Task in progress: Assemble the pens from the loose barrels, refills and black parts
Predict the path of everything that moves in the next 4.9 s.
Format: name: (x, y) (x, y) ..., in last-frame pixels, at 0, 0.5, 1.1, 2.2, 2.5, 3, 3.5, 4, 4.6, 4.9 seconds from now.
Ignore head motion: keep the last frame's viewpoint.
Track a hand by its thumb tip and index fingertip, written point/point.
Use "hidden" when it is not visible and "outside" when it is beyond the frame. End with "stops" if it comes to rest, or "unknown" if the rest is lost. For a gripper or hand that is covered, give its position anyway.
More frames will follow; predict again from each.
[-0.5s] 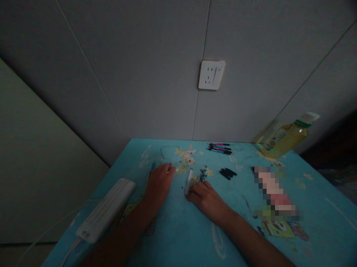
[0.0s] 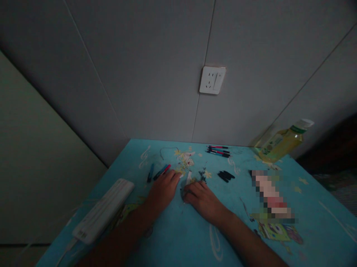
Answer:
white pen barrel with black clip: (180, 176) (181, 182) (182, 191) hidden hidden hidden (178, 184) (183, 187) hidden hidden
thin white pen refill: hidden (185, 198) (191, 187) (192, 186) (199, 183) (197, 192) (197, 192) (193, 182) (195, 179) (195, 179)
black tapered pen part: (190, 203) (190, 203) (190, 203) (190, 203) (187, 218) (178, 215) hidden hidden hidden hidden
left hand: (177, 180)/(182, 176) (175, 183)/(185, 176) (187, 190)/(188, 186) (183, 183)/(183, 183) (190, 217)/(186, 205) (191, 222)/(187, 212) (180, 186)/(179, 185) (187, 191)/(185, 187) (188, 191)/(188, 190) (187, 190)/(190, 188)
right hand: (186, 201)/(185, 200) (186, 201)/(185, 199) (198, 191)/(193, 189) (197, 192)/(196, 191) (203, 190)/(198, 181) (192, 163)/(190, 159) (188, 156)/(188, 157) (194, 193)/(190, 191) (194, 193)/(190, 191) (195, 195)/(188, 186)

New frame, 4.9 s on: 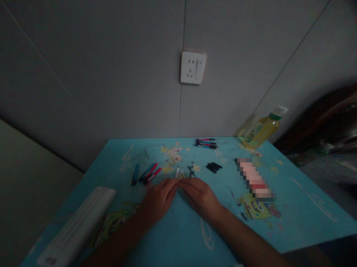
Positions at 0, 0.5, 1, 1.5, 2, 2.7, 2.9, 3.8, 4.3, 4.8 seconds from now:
white pen barrel with black clip: hidden hidden (166, 179) (166, 178) (162, 183) (169, 182) (169, 185) (177, 187) (177, 189) hidden
thin white pen refill: (183, 175) (183, 175) (185, 180) (185, 181) (186, 173) (184, 175) (182, 178) (183, 186) (180, 188) (180, 190)
left hand: (176, 188)/(179, 184) (177, 188)/(180, 188) (168, 177)/(170, 182) (168, 174)/(170, 179) (162, 170)/(167, 179) (174, 181)/(176, 186) (176, 183)/(175, 190) (178, 189)/(177, 190) (176, 192)/(178, 194) (177, 193)/(177, 193)
right hand: (184, 192)/(176, 184) (184, 190)/(177, 187) (189, 185)/(189, 185) (193, 184)/(193, 187) (193, 177)/(192, 179) (195, 178)/(188, 176) (194, 179)/(188, 177) (186, 188)/(181, 182) (186, 188)/(186, 190) (186, 190)/(187, 194)

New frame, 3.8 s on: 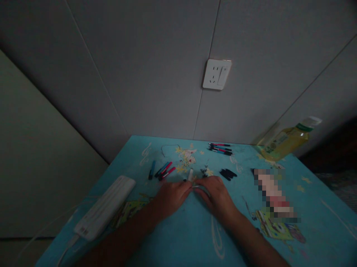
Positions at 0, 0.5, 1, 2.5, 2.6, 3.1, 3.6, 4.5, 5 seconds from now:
right hand: (199, 190)/(195, 184) (199, 190)/(198, 192) (199, 192)/(199, 197) (198, 192)/(196, 194) (198, 191)/(196, 194) (196, 194)/(195, 196) (198, 192)/(198, 195) (204, 185)/(200, 186) (208, 185)/(208, 183)

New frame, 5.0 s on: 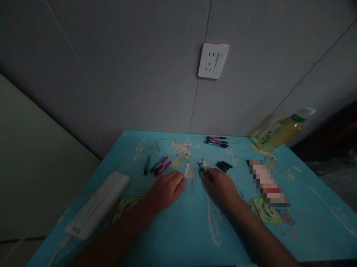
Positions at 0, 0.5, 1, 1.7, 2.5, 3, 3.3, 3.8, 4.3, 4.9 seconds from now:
black pen grip section: hidden hidden hidden (221, 165) (209, 165) (203, 170) (197, 176) (191, 185) (191, 181) (191, 185)
left hand: (185, 181)/(182, 185) (185, 185)/(185, 186) (184, 185)/(185, 186) (184, 184)/(185, 186) (181, 178)/(185, 179) (181, 179)/(184, 180) (184, 183)/(187, 181) (189, 191)/(191, 184) (187, 186)/(188, 180) (189, 190)/(189, 185)
right hand: (205, 178)/(205, 176) (203, 177)/(201, 173) (200, 178)/(198, 175) (220, 169)/(221, 168) (214, 168)/(212, 166) (207, 174)/(205, 171) (202, 178)/(199, 176) (195, 184)/(195, 188) (197, 183)/(196, 184) (196, 184)/(197, 187)

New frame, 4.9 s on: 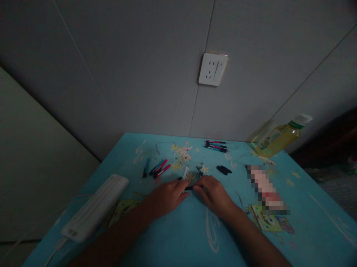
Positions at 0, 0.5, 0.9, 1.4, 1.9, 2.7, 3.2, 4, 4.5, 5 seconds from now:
white pen barrel with black clip: (183, 189) (182, 186) (182, 184) (181, 181) (180, 181) (181, 182) (180, 184) (180, 182) (183, 170) (180, 173)
black pen grip section: (189, 188) (189, 189) (192, 188) (187, 179) (187, 179) (187, 181) (187, 184) (188, 182) (194, 175) (195, 180)
small pen tip cone: hidden hidden hidden (201, 173) (197, 176) (194, 179) (194, 183) (195, 182) hidden hidden
left hand: (187, 194)/(188, 188) (186, 193)/(184, 193) (186, 193)/(192, 187) (183, 184)/(185, 182) (183, 184)/(184, 182) (182, 185)/(186, 181) (180, 186)/(185, 184) (181, 182)/(182, 184) (177, 173)/(175, 162) (172, 167)/(171, 161)
right hand: (195, 188)/(195, 191) (193, 190)/(193, 191) (198, 183)/(198, 190) (203, 174)/(203, 172) (200, 177)/(198, 176) (197, 180)/(194, 177) (193, 188)/(194, 185) (196, 185)/(195, 186) (202, 179)/(199, 186) (202, 177)/(200, 195)

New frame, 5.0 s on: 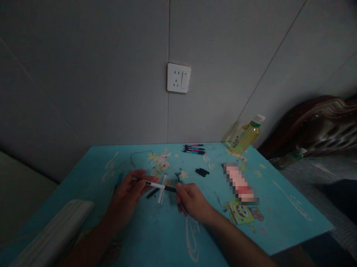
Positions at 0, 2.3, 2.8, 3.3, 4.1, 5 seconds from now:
white pen barrel with black clip: (153, 185) (142, 190) (142, 190) (146, 193) (147, 194) (144, 184)
black pen grip section: (170, 189) (153, 204) (153, 203) (155, 207) (155, 209) (161, 195)
right hand: (177, 184)/(177, 204) (155, 223)/(156, 207) (155, 221)/(158, 215) (157, 221)/(162, 221) (157, 223)/(160, 222) (166, 201)/(165, 210)

